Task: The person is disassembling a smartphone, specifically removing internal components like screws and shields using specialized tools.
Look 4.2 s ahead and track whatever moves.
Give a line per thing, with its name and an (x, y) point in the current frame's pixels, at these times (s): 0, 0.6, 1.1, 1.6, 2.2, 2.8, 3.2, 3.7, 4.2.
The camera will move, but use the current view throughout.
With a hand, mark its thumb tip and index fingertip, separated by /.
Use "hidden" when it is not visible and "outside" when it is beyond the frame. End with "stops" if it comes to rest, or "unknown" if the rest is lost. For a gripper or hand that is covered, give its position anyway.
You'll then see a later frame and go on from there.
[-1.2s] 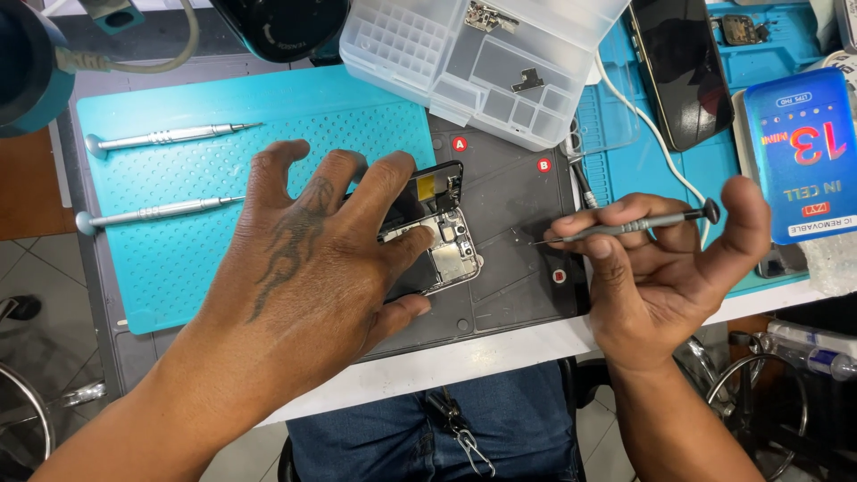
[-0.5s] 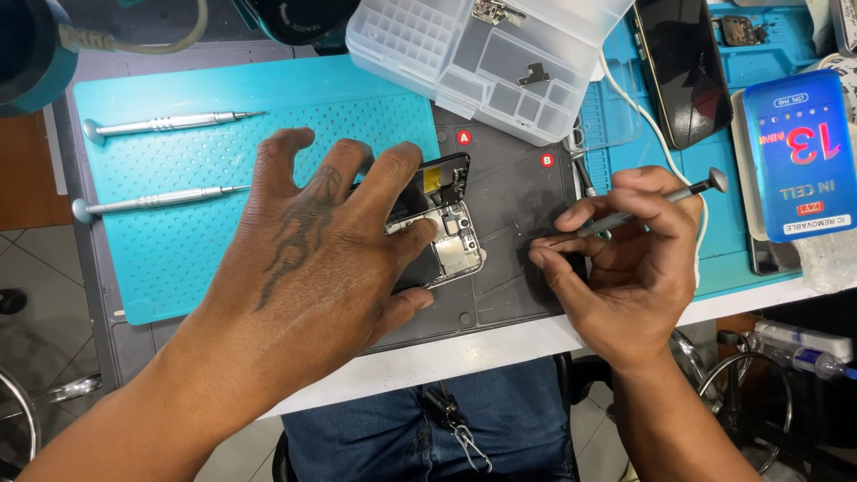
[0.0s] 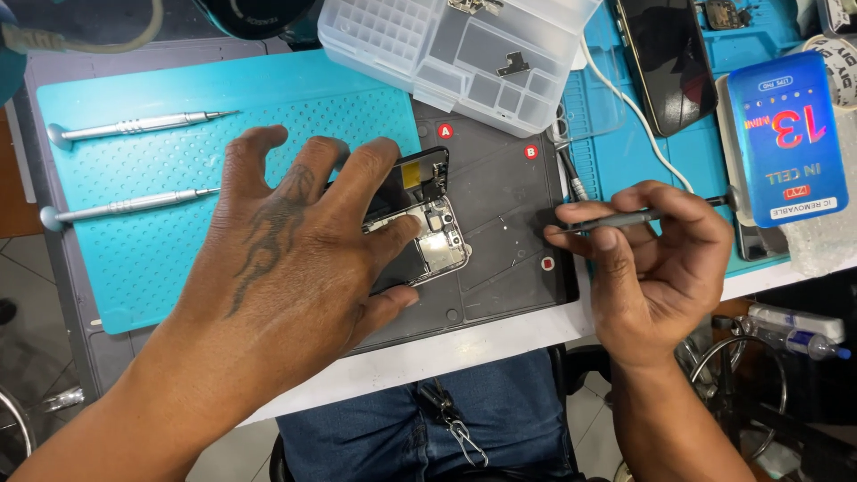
gray precision screwdriver with black end: (635, 217) (617, 214) (509, 246) (498, 244) (501, 249) (502, 248) (505, 247) (506, 219) (499, 212)
left hand: (408, 296)/(388, 229) (408, 296)/(388, 229) (406, 257)/(380, 252) (420, 262)/(389, 241) (416, 254)/(386, 240) (412, 250)/(380, 250) (418, 273)/(388, 241) (418, 272)/(386, 246) (413, 265)/(395, 244)
right hand: (608, 232)/(656, 202) (578, 227)/(683, 187) (497, 262)/(573, 217) (487, 258)/(558, 236) (481, 260)/(555, 246) (480, 262)/(553, 243) (493, 259)/(566, 223) (488, 235)/(566, 170) (479, 225)/(547, 157)

